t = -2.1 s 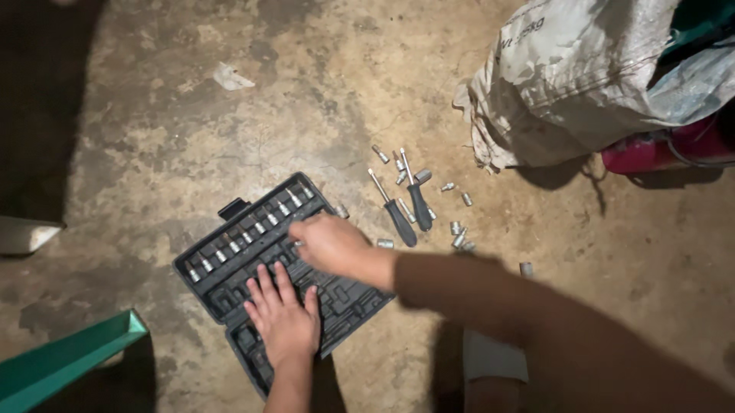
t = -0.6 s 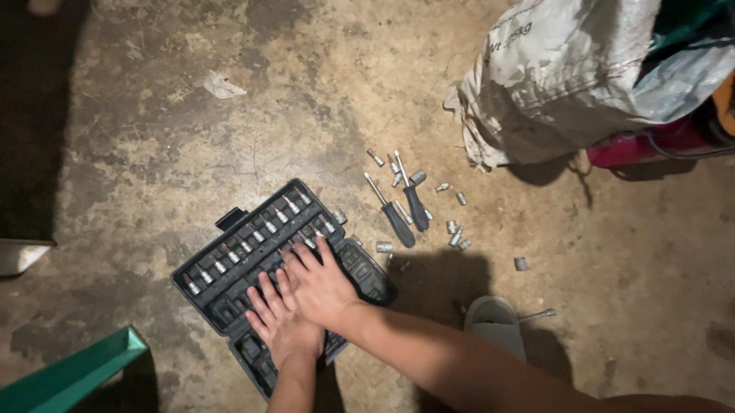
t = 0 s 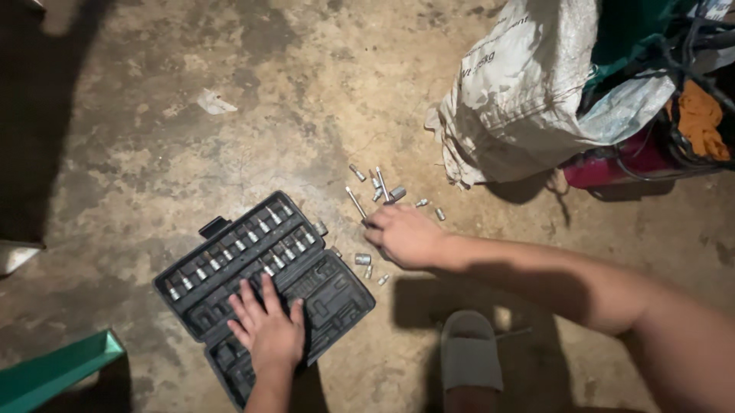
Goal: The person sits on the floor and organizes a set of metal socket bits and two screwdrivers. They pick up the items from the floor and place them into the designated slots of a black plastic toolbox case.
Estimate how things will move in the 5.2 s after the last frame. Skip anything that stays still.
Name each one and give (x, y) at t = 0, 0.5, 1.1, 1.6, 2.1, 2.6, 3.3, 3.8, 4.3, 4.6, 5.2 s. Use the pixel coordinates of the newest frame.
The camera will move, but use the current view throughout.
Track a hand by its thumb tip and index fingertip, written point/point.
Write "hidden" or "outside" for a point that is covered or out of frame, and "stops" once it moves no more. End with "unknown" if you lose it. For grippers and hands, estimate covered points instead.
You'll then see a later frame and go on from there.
silver socket bit: (374, 180) hidden hidden (350, 187) (258, 264) (249, 266) (248, 271) (251, 269) (256, 270) stops
left hand: (299, 300)/(261, 276) (349, 291)/(323, 256) (351, 291)/(325, 256) (336, 297)/(312, 263) (281, 308)/(246, 285) (282, 310)/(248, 284) (283, 314)/(249, 285) (277, 319)/(251, 282) (284, 318)/(254, 284) (289, 310)/(255, 285) (361, 296)/(350, 256)
right hand: (385, 247)/(367, 233) (369, 194)/(361, 178) (372, 176)/(365, 167) (356, 187)/(354, 181) (260, 273)/(258, 270) (252, 279)/(248, 271) (263, 294)/(249, 274) (263, 299)/(261, 280) (271, 298)/(259, 270) (347, 265)/(330, 255) (362, 194)/(346, 172)

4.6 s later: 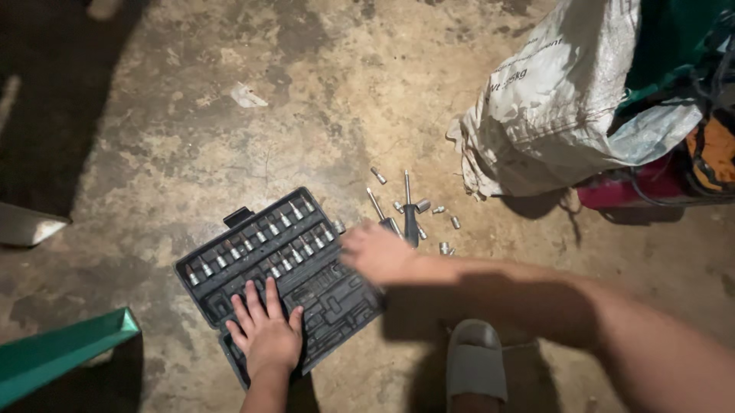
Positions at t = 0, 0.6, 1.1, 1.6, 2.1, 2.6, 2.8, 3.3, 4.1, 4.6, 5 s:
silver socket bit: (379, 176) (379, 176) (378, 176) (356, 193) (275, 262) (256, 268) (250, 267) (250, 267) (257, 269) stops
left hand: (299, 308)/(266, 281) (373, 299)/(364, 258) (372, 303)/(366, 262) (322, 311)/(312, 271) (262, 330)/(247, 286) (266, 323)/(246, 279) (267, 322)/(247, 279) (266, 324)/(248, 279) (270, 321)/(253, 277) (291, 331)/(283, 286) (351, 282)/(345, 249)
right hand: (361, 266)/(344, 255) (379, 198)/(365, 175) (382, 194)/(373, 181) (360, 199)/(352, 190) (282, 269)/(279, 262) (259, 285)/(259, 275) (259, 293)/(251, 274) (254, 281)/(251, 271) (260, 302)/(261, 276) (341, 289)/(326, 265) (399, 238)/(392, 224)

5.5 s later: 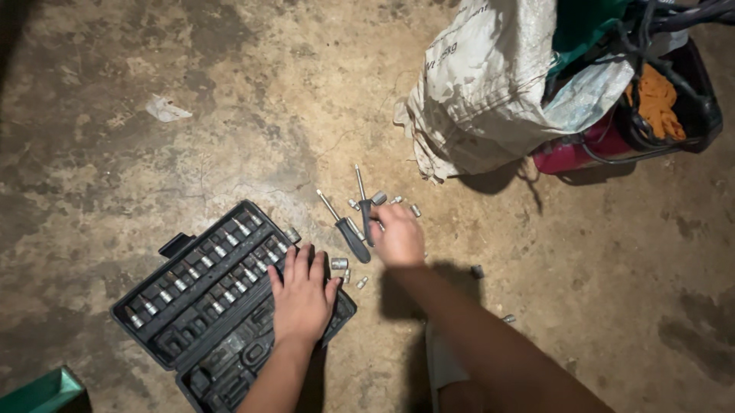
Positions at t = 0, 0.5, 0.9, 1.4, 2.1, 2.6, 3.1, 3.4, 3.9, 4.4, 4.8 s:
silver socket bit: (380, 226) (387, 227) (355, 226) (238, 302) (198, 316) (200, 312) (205, 315) stops
left hand: (337, 280)/(318, 252) (340, 284)/(327, 252) (274, 340)/(278, 293) (220, 370)/(189, 326) (218, 371)/(187, 330) (219, 370)/(185, 330) (220, 365)/(191, 326) (226, 363)/(201, 319) (333, 312)/(326, 274) (386, 307)/(384, 267) (382, 313)/(380, 270)
right hand: (373, 226)/(373, 217) (388, 233)/(385, 219) (352, 233)/(353, 214) (234, 312)/(233, 303) (196, 336)/(192, 326) (203, 350)/(198, 325) (199, 367)/(202, 319) (252, 346)/(235, 309) (389, 250)/(385, 239) (403, 262)/(414, 245) (407, 263)/(418, 248)

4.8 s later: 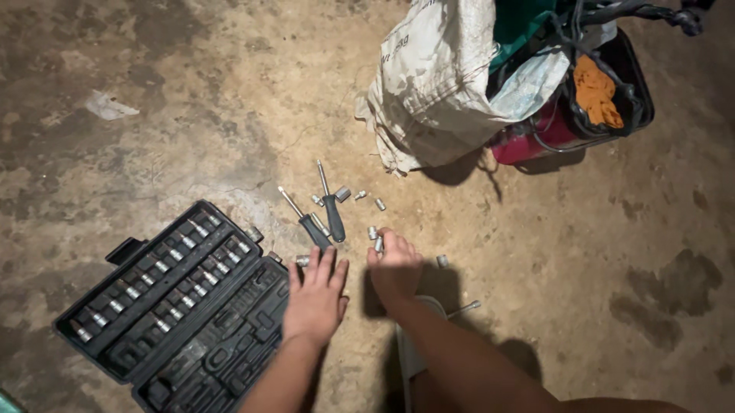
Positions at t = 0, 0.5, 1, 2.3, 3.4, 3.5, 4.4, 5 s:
silver socket bit: (379, 243) (322, 235) (178, 305) (149, 318) (167, 310) (168, 310) (141, 331) (148, 338)
left hand: (348, 299)/(344, 257) (182, 374)/(170, 320) (168, 378)/(142, 334) (170, 375)/(148, 332) (176, 374)/(108, 339) (175, 373)/(96, 345) (184, 376)/(116, 345) (186, 376)/(117, 347)
right hand: (371, 249)/(381, 233) (318, 245)/(319, 233) (176, 313)/(176, 304) (151, 369)/(140, 332) (155, 330)/(164, 311) (156, 331)/(165, 313) (125, 349)/(136, 331) (139, 358)/(144, 338)

